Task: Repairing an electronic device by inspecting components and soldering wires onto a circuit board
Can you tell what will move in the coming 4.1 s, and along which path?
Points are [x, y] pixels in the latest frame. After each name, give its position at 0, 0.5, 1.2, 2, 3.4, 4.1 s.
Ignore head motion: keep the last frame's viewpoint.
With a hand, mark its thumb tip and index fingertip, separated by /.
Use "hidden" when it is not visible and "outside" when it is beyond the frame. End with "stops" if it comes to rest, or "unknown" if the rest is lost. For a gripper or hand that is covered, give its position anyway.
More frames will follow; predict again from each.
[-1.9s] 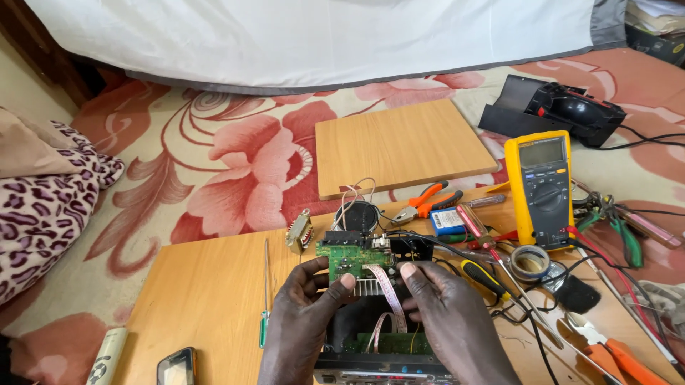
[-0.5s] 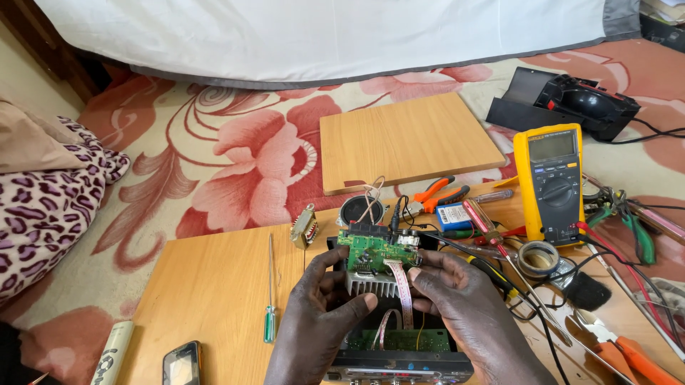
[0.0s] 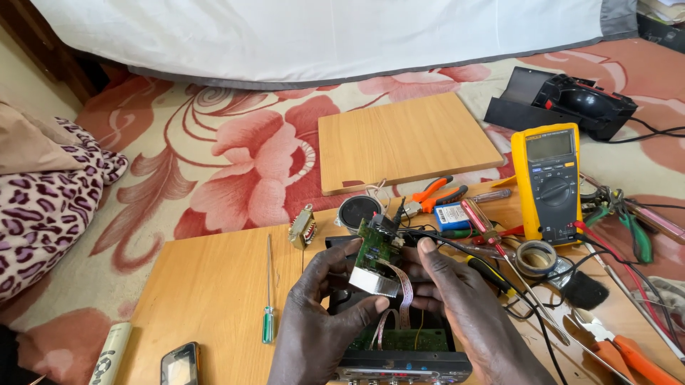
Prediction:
green circuit board: [379, 250] [405, 259] [415, 263] stops
left hand: [389, 299]/[364, 246] [395, 295]/[382, 254] [407, 301]/[384, 254] stops
right hand: [425, 244]/[398, 251] [409, 262]/[392, 250] [430, 261]/[432, 264] [425, 251]/[418, 257] [447, 237]/[427, 233] [441, 240]/[422, 240]

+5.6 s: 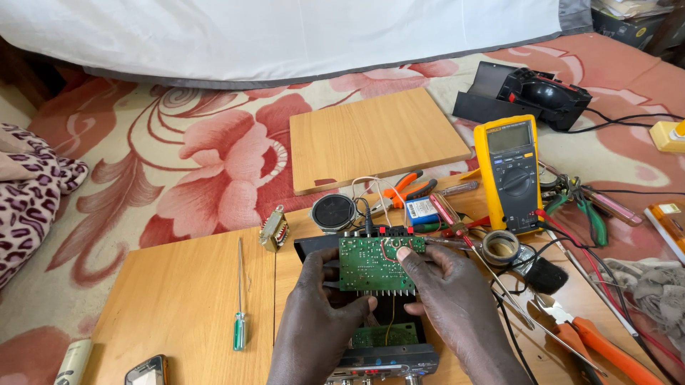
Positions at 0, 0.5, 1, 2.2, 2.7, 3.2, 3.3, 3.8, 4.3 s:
green circuit board: [378, 264] [377, 268] [379, 279] [381, 283] [381, 283] [389, 283] [390, 283] [386, 277] [391, 277]
black cable with plug: [369, 225] [369, 225] [369, 225] [383, 235] [384, 234] [395, 234] [403, 226] [442, 238] [472, 247]
left hand: [371, 301]/[350, 255] [367, 296]/[348, 259] [364, 308]/[349, 270] [366, 312]/[364, 253] [370, 314]/[364, 252] [375, 314]/[367, 253] [372, 314]/[366, 255] [369, 292]/[363, 259] [370, 284]/[363, 256]
right hand: [402, 253]/[420, 242] [422, 241]/[417, 259] [401, 240]/[402, 235] [389, 239]/[389, 238] [390, 239]/[390, 235] [411, 227]/[411, 213] [419, 223]/[418, 209] [455, 237]/[451, 227] [479, 243]/[472, 238]

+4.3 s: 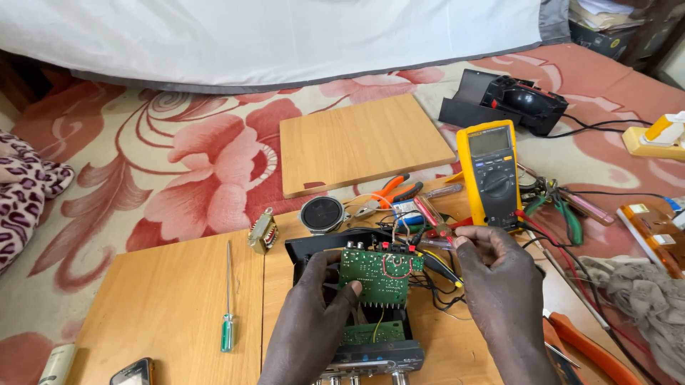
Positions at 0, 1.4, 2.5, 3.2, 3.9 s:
thin solder wire: [457, 317] [443, 325] [360, 288] [351, 266] [346, 262]
left hand: [356, 283]/[351, 256] [353, 278]/[349, 275] [364, 302]/[364, 309] [346, 280]/[342, 289] [340, 275]/[342, 284]
right hand: [461, 242]/[455, 237] [438, 328]/[457, 343] [368, 280]/[362, 278] [393, 265]/[405, 249] [358, 318]/[362, 248]

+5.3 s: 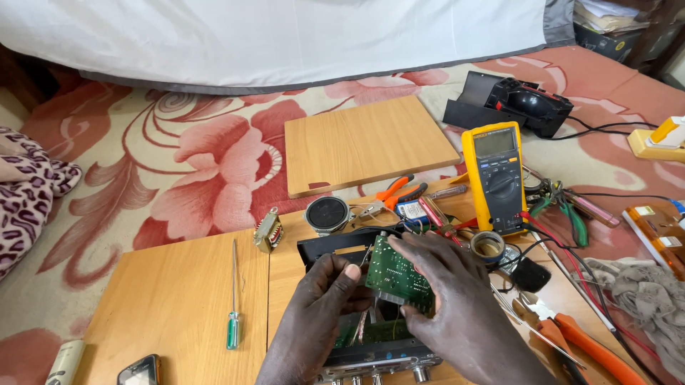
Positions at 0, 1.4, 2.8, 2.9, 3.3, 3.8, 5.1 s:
thin solder wire: [364, 259] [375, 265] [380, 265] [381, 267] [379, 268] [375, 269] [373, 271]
blue soldering iron: hidden hidden outside outside outside outside [633, 296]
left hand: [355, 267]/[359, 281] [364, 274]/[359, 292] [371, 274]/[370, 290] [373, 276]/[373, 286] [370, 278]/[371, 289] [361, 277]/[367, 288] [366, 280]/[364, 297]
right hand: [408, 310]/[393, 238] [468, 251]/[460, 235] outside outside outside outside [653, 367]/[578, 293]

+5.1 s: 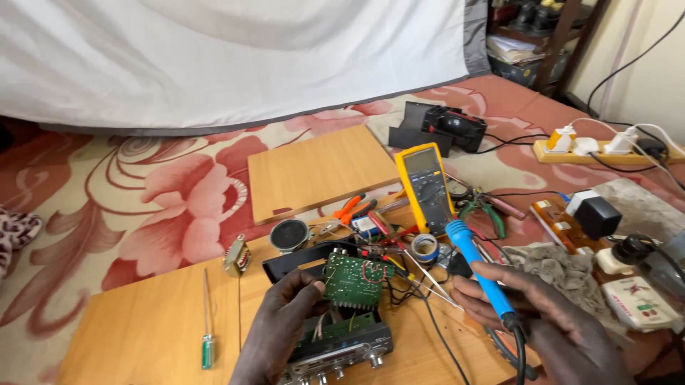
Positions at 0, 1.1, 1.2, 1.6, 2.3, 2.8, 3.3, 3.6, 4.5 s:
thin solder wire: [327, 276] [326, 281] [325, 281] [323, 289] stops
blue soldering iron: [476, 262] [418, 272] stops
left hand: [322, 284]/[321, 299] [318, 289]/[323, 299] [313, 290]/[315, 303] [308, 297]/[325, 296] [317, 296]/[327, 298] [315, 300]/[314, 309] [319, 299]/[317, 306] [315, 298]/[317, 306] [309, 294]/[317, 302]
right hand: [522, 319]/[475, 272] [471, 266]/[450, 263] [472, 265]/[451, 265] [476, 261]/[453, 266] [468, 261]/[445, 267] [467, 260]/[444, 265] [468, 261]/[445, 266] [469, 260]/[445, 265] [475, 261]/[453, 265]

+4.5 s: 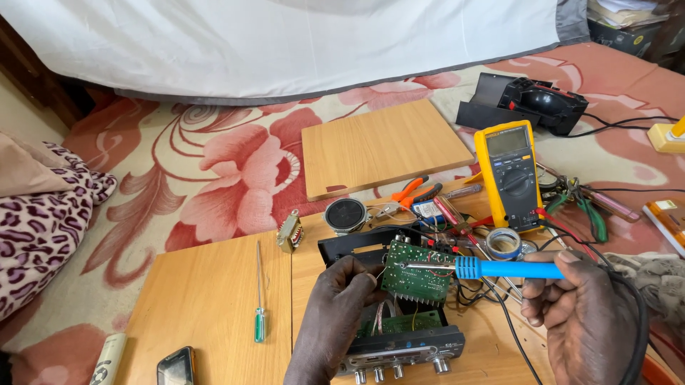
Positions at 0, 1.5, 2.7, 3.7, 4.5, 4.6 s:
right hand: [565, 258]/[533, 260] [556, 254]/[522, 258] [580, 260]/[544, 262] [565, 257]/[532, 261] stops

